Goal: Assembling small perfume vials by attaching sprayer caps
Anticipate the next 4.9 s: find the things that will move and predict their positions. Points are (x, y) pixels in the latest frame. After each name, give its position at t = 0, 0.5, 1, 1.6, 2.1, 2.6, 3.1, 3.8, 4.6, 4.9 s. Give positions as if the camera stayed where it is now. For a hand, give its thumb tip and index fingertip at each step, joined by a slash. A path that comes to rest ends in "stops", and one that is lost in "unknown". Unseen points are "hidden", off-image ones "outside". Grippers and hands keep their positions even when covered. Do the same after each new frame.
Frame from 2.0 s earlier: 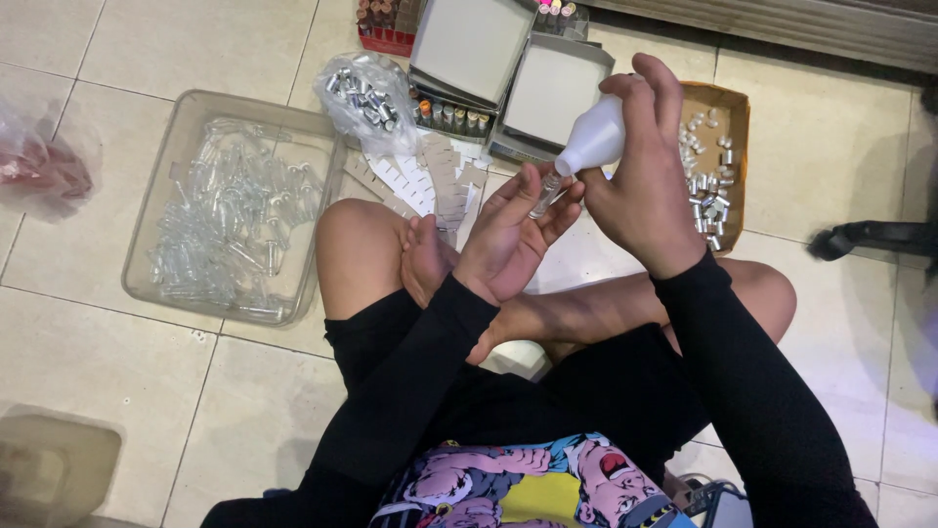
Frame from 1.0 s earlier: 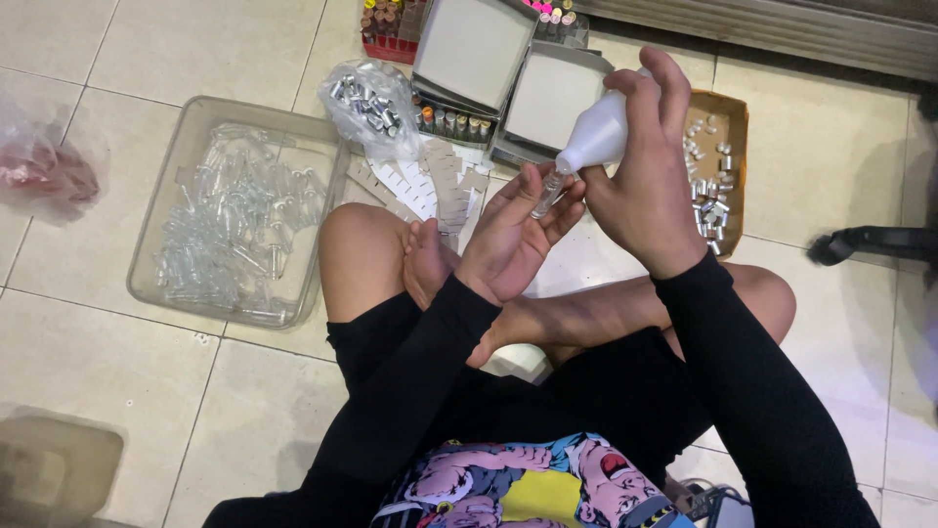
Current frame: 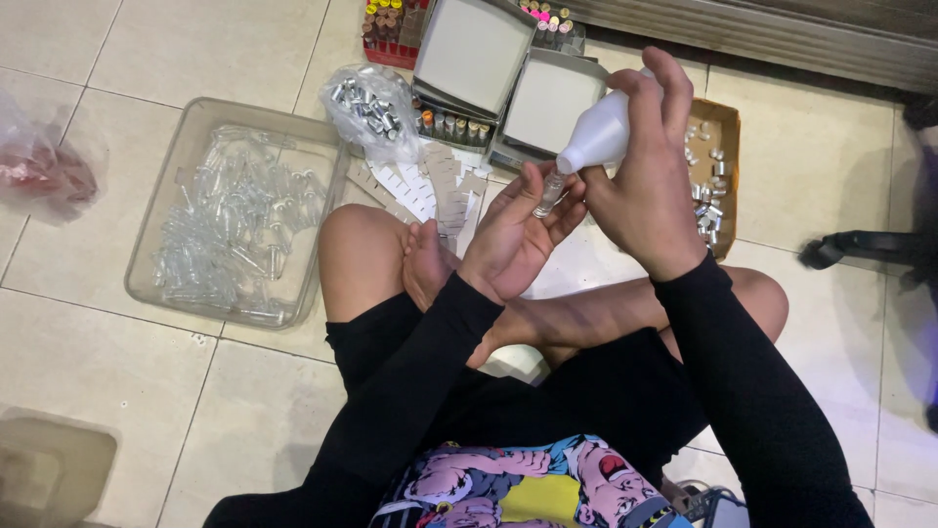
translucent plastic squeeze bottle: (601, 132) (602, 130) (602, 130) (606, 128) (608, 126) (609, 125) (610, 126) (548, 236) (544, 249) (538, 255)
small clear glass vial: (550, 195) (550, 194) (552, 193) (556, 191) (557, 190) (557, 190) (557, 190) (511, 215) (531, 227) (531, 224)
left hand: (530, 169)/(555, 166) (530, 167)/(555, 165) (532, 168)/(559, 163) (534, 166)/(562, 162) (536, 165)/(566, 162) (534, 164)/(562, 162) (535, 163)/(560, 162) (500, 189)/(526, 185) (528, 199)/(547, 204) (538, 199)/(551, 206)
right hand: (587, 169)/(607, 86) (593, 168)/(608, 85) (592, 165)/(609, 86) (599, 165)/(616, 86) (602, 162)/(618, 85) (599, 157)/(616, 85) (598, 162)/(619, 82) (533, 240)/(546, 215) (535, 260)/(547, 231) (598, 273)/(598, 249)

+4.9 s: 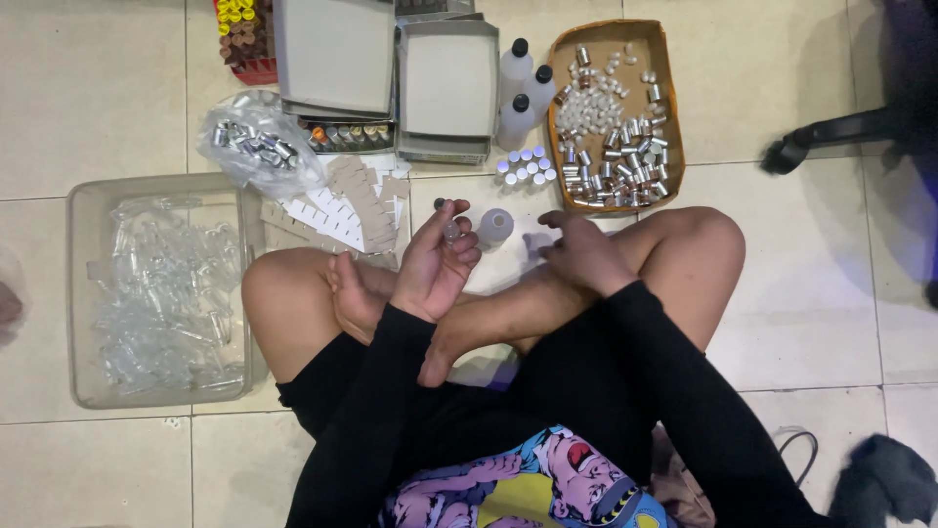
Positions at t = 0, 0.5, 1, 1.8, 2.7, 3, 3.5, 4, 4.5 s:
small clear glass vial: (451, 232) (468, 225) (467, 227) (444, 236) (421, 243) (421, 245) (422, 241) (386, 233) (269, 238)
small white plastic applicator insert: hidden hidden hidden (458, 236) (424, 249) (428, 248) (430, 245) (409, 225) (280, 224)
left hand: (450, 204)/(468, 205) (477, 193)/(495, 195) (483, 194)/(495, 187) (439, 208)/(447, 204) (387, 214)/(389, 203) (385, 209)/(387, 199) (384, 211)/(385, 200) (377, 215)/(352, 191) (226, 235)/(224, 223)
right hand: (548, 251)/(543, 223) (596, 144)/(593, 140) (582, 148)/(579, 143) (464, 236)/(456, 228) (433, 248)/(439, 264) (435, 245)/(447, 267) (431, 243)/(440, 255) (451, 183)/(454, 195) (328, 171)/(317, 167)

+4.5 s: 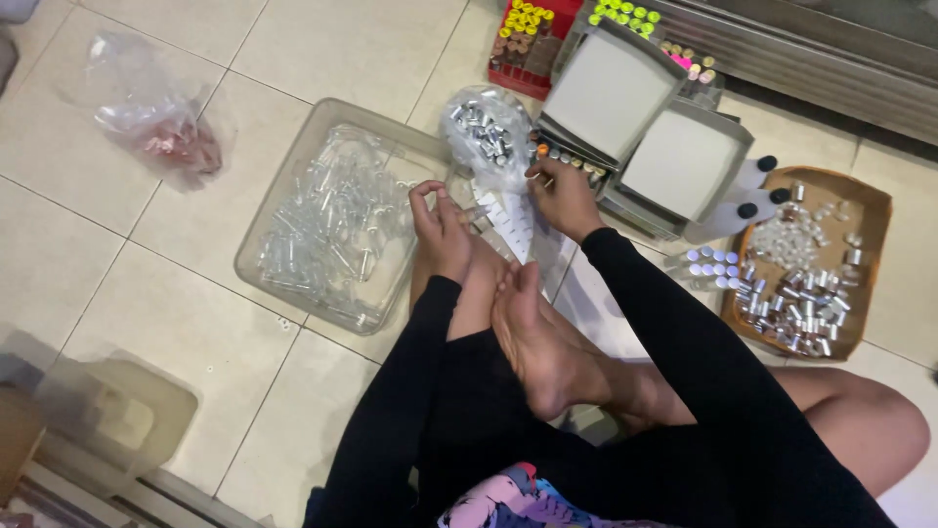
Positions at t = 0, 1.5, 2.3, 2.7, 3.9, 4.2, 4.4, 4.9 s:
small clear glass vial: (469, 216) (577, 263) (674, 311) (670, 303) (712, 291) (721, 288) (743, 283) (762, 280)
small white plastic applicator insert: (485, 208) (598, 264) hidden hidden hidden hidden hidden hidden
silver metal cap: hidden (649, 262) (697, 316) (700, 313) (740, 291) (749, 286) (779, 280) (812, 286)
left hand: (440, 196)/(442, 186) (558, 233)/(555, 220) (661, 269)/(665, 256) (648, 265)/(652, 252) (689, 315)/(692, 304) (639, 294)/(630, 250) (568, 228)/(576, 204) (560, 231)/(556, 207)
right hand: (534, 182)/(526, 174) (651, 270)/(658, 250) (721, 311)/(706, 318) (712, 333)/(724, 291) (689, 304)/(664, 282) (777, 267)/(737, 248) (809, 260)/(777, 229) (802, 264)/(795, 239)

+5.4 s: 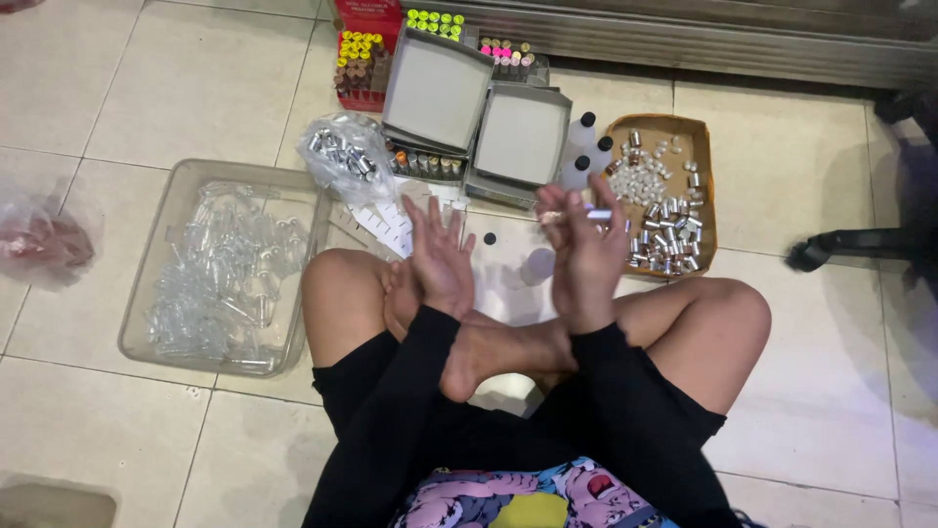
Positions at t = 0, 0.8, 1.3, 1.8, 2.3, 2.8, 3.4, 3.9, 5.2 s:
small clear glass vial: (558, 217) (580, 212) (598, 213) (603, 218) (581, 228) (559, 234) (508, 258) stops
silver metal cap: (598, 216) (620, 201) (638, 201) (643, 219) (623, 223) (597, 230) (536, 243) (549, 230) (542, 240)
left hand: (407, 212)/(401, 194) (408, 215)/(385, 212) (408, 212)/(392, 219) (408, 211)/(409, 200) (429, 209)/(418, 198) (447, 202)/(431, 193) (495, 216)/(463, 201) (449, 218)/(490, 207) (442, 212)/(444, 182)
right hand: (572, 194)/(595, 177) (592, 187)/(604, 164) (616, 182)/(617, 170) (622, 194)/(626, 187) (612, 195)/(623, 191) (582, 221)/(598, 204) (522, 239)/(534, 218) (525, 227)/(533, 203) (506, 242)/(550, 197)

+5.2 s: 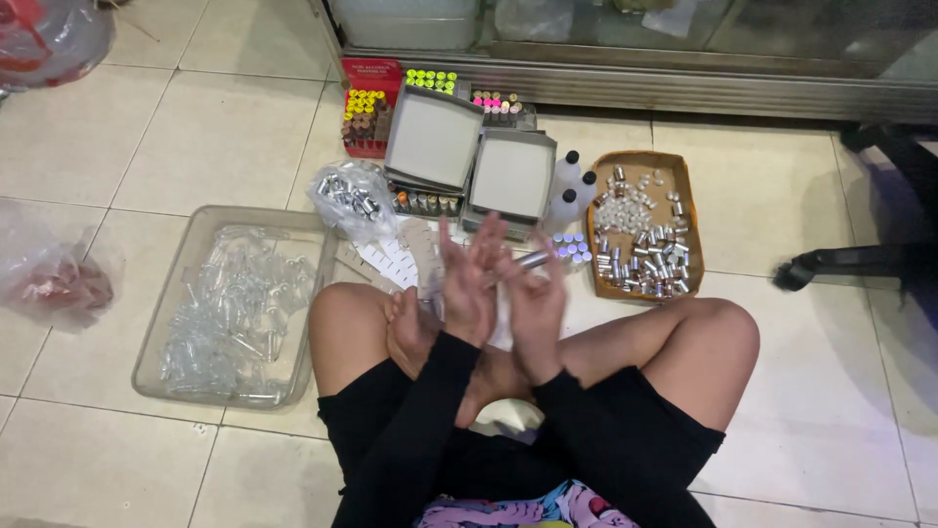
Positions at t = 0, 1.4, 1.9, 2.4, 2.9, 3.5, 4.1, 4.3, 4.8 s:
small clear glass vial: (506, 271) (496, 272) (496, 275) (513, 263) (533, 250) (600, 229) (552, 254) (551, 250) (561, 244)
silver metal cap: (533, 260) (516, 261) (524, 260) (543, 243) (564, 235) (635, 216) (588, 251) (585, 233) (595, 228)
left hand: (441, 238)/(443, 214) (424, 231)/(423, 216) (466, 223)/(465, 203) (465, 220)/(451, 208) (452, 224)/(459, 211) (404, 236)/(416, 227) (439, 229)/(446, 217) (446, 234)/(451, 217) (434, 233)/(438, 219)
right hand: (500, 262)/(539, 220) (477, 266)/(518, 226) (492, 264)/(531, 227) (505, 254)/(535, 213) (528, 242)/(558, 207) (597, 217)/(626, 185) (553, 244)/(587, 234) (549, 236)/(574, 210) (560, 234)/(589, 200)

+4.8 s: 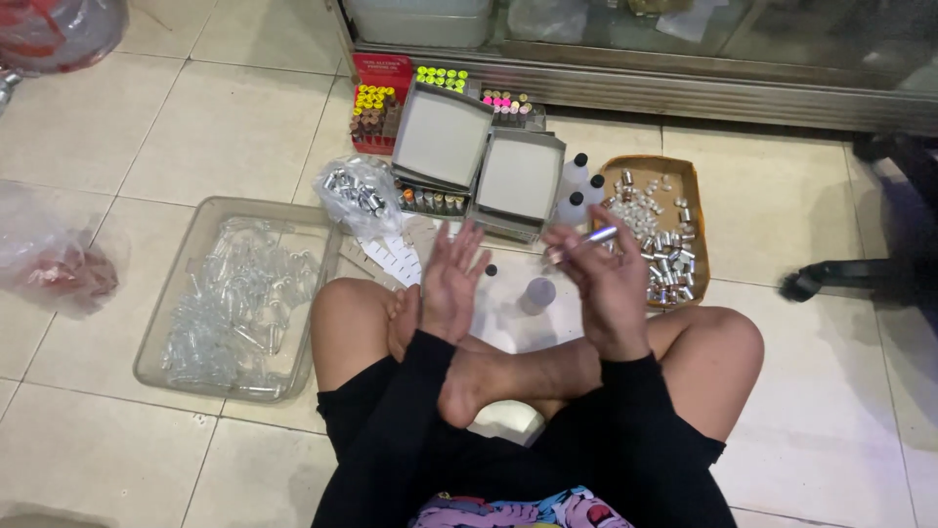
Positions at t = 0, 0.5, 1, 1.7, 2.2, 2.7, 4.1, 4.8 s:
small clear glass vial: (567, 249) (576, 240) (610, 224) (503, 281) (512, 279) (521, 267) (518, 283) (615, 241)
silver metal cap: (602, 235) (612, 221) (655, 218) (529, 266) (544, 266) (552, 253) (547, 266) (654, 241)
left hand: (440, 234)/(444, 219) (413, 233)/(432, 214) (397, 235)/(432, 218) (467, 226)/(505, 209) (464, 244)/(477, 230) (462, 248)/(461, 226) (483, 248)/(482, 231) (426, 235)/(433, 226)
right hand: (567, 239)/(598, 206) (579, 226)/(611, 192) (609, 215)/(662, 188) (493, 279)/(537, 236) (503, 282)/(545, 240) (512, 267)/(549, 226) (511, 283)/(538, 251) (615, 227)/(653, 223)

